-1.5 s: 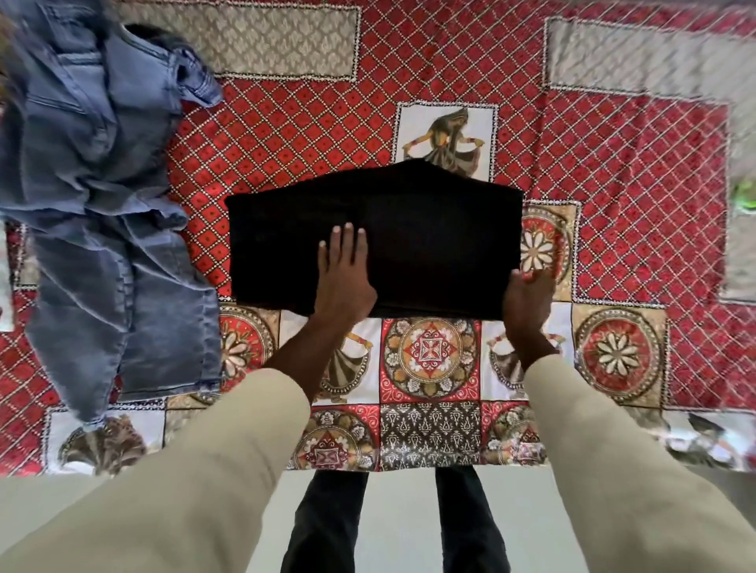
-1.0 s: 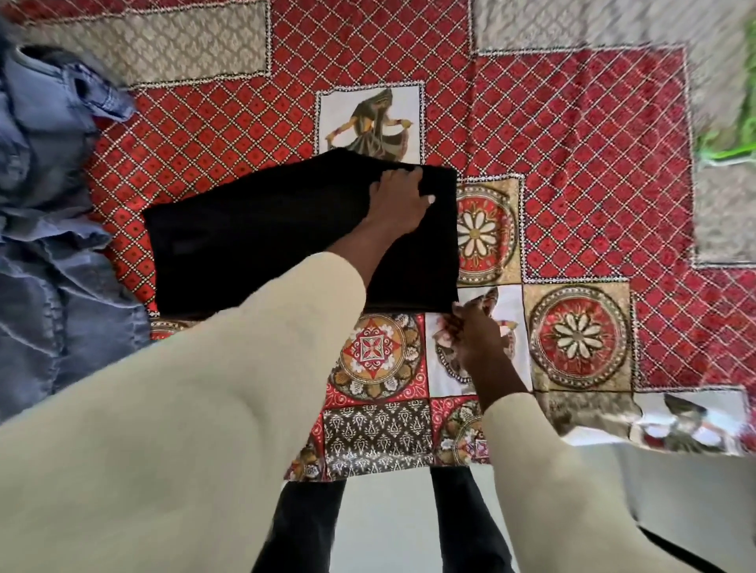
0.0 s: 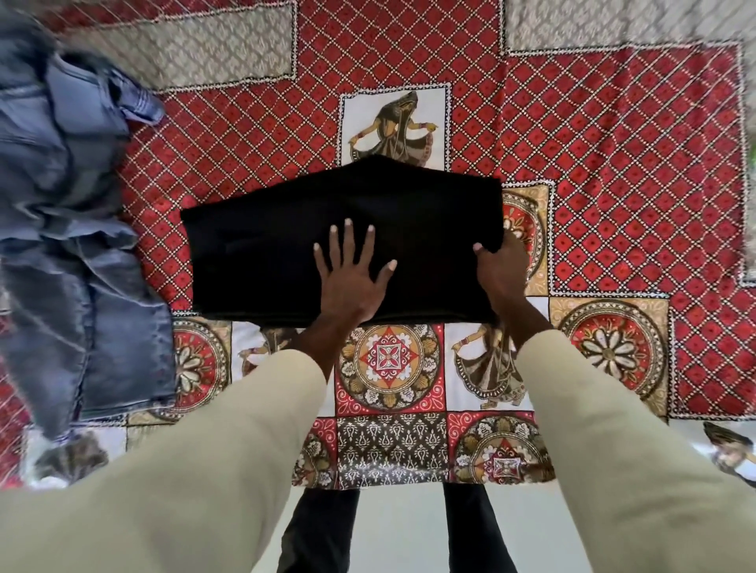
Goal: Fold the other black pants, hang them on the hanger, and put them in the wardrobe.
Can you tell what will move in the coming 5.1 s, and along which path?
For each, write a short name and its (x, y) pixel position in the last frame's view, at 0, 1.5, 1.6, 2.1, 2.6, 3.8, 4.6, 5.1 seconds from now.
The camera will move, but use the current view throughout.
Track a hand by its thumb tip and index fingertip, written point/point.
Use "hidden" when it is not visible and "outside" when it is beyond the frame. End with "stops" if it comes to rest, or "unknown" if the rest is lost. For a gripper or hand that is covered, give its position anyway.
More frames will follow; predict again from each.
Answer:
black pants: (348, 246) (361, 241) (361, 241) (361, 241) (361, 241) (361, 241) (366, 246) (356, 245)
green plastic hanger: hidden outside outside (710, 124) (516, 225) (553, 234) (561, 249) (563, 249)
left hand: (390, 263)/(367, 229) (746, 205)/outside (737, 203)/(755, 158) (666, 118)/(661, 133) (469, 220)/(484, 221) (536, 228)/(533, 241) (555, 235)/(555, 240) (559, 260)/(529, 222)
right hand: (478, 243)/(489, 231) outside outside (734, 183)/(738, 181) (553, 240)/(542, 236) (539, 268)/(535, 244) (577, 258)/(574, 259) (577, 255)/(567, 255)

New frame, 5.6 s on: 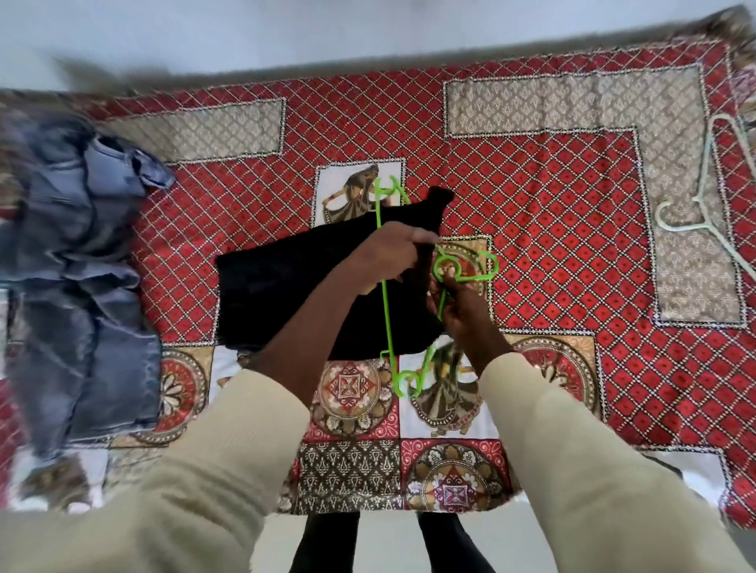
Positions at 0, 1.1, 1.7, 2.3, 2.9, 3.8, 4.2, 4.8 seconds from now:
black pants: (321, 281) (309, 292) (299, 275) (499, 72) hidden hidden hidden hidden
green plastic hanger: (432, 274) (382, 284) (295, 194) hidden hidden hidden hidden hidden
left hand: (407, 259)/(438, 247) (209, 308)/(224, 293) (222, 311)/(231, 312) unknown
right hand: (441, 275)/(435, 272) (390, 286)/(387, 286) (305, 192)/(309, 200) unknown

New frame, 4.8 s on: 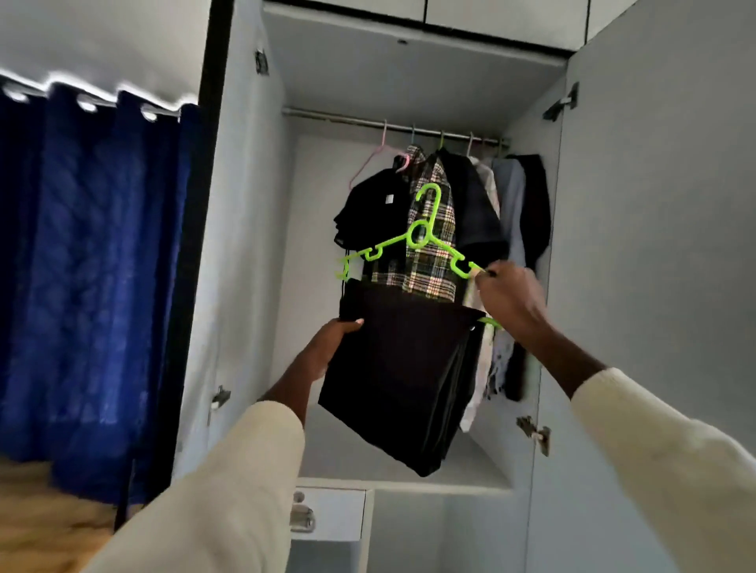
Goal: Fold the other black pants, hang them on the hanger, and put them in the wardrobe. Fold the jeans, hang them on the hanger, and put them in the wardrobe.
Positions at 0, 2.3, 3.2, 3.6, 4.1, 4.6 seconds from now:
black pants: (402, 369) (330, 211) hidden hidden hidden hidden
green plastic hanger: (417, 242) (352, 152) hidden hidden hidden hidden
left hand: (365, 323)/(367, 331) (318, 234)/(319, 236) (289, 493)/(287, 505) outside unknown
right hand: (480, 273)/(486, 293) (344, 151)/(348, 154) (315, 491)/(312, 495) outside outside unknown

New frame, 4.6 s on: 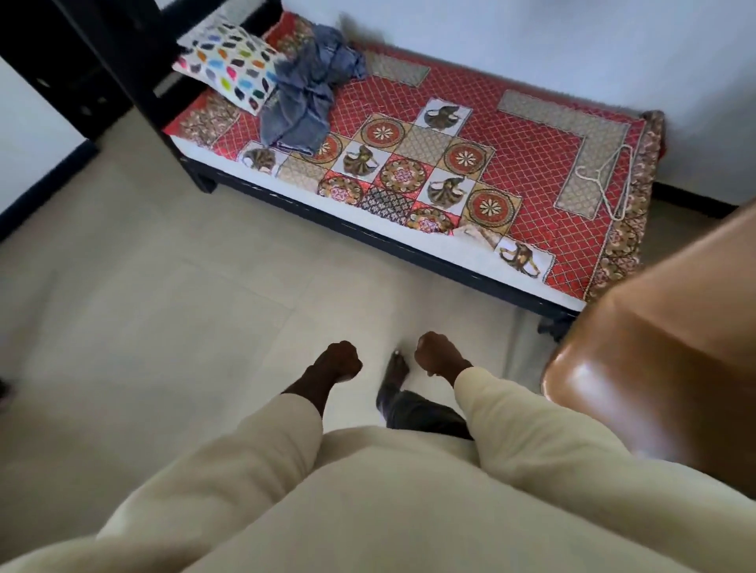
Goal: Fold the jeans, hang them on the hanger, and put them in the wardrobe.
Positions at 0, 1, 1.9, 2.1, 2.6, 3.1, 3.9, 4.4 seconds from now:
gray-blue jeans: (307, 89) (307, 89) (312, 91) (308, 80) (306, 102) (304, 62) outside outside
left hand: (354, 366)/(348, 367) (267, 107)/(271, 113) (301, 79)/(304, 77) (298, 74)/(301, 74) (304, 70)/(297, 92) (301, 25)/(301, 15) outside outside
right hand: (423, 359)/(421, 364) (327, 105)/(329, 114) (327, 106)/(326, 110) (316, 66)/(317, 75) (304, 103)/(310, 106) (334, 75)/(336, 79) outside outside

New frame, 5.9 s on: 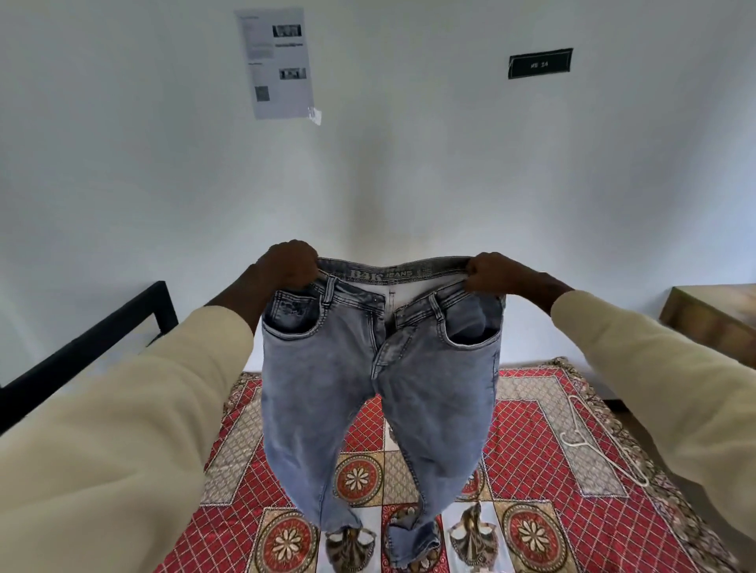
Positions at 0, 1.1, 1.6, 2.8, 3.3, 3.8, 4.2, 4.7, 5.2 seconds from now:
gray-blue jeans: (380, 372) (395, 420) (391, 370) (393, 391) (386, 369) (397, 313) (413, 324) (423, 344) (430, 365)
left hand: (311, 270)/(307, 271) (345, 343)/(345, 325) (315, 284)/(310, 285) (420, 259)/(415, 254) (371, 259)/(382, 218) (339, 169)/(356, 149) (344, 200)/(342, 180) (395, 200)/(380, 186) (436, 204)/(430, 202)
right hand: (473, 284)/(475, 287) (474, 324)/(456, 326) (447, 281)/(466, 284) (416, 266)/(406, 260) (436, 240)/(435, 235) (443, 167)/(444, 159) (436, 175)/(433, 175) (434, 202)/(427, 197) (467, 270)/(459, 263)

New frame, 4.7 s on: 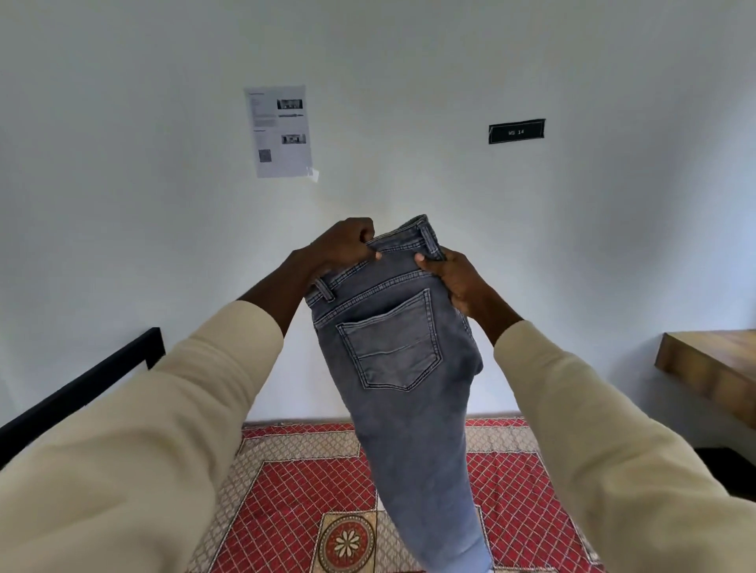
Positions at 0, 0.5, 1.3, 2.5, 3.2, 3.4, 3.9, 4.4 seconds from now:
gray-blue jeans: (411, 396) (419, 417) (450, 404) (349, 568) outside outside outside (342, 571)
left hand: (380, 258)/(366, 246) (417, 262)/(412, 260) (386, 297)/(383, 298) (238, 508)/(228, 518) (272, 542)/(272, 529) (275, 544)/(272, 530) (401, 557)/(403, 536) (424, 550)/(424, 543)
right hand: (415, 260)/(410, 255) (448, 323)/(441, 316) (506, 354)/(501, 349) (322, 490)/(325, 489) (282, 535)/(288, 520) (310, 546)/(319, 531) (433, 562)/(440, 549) outside/(488, 564)

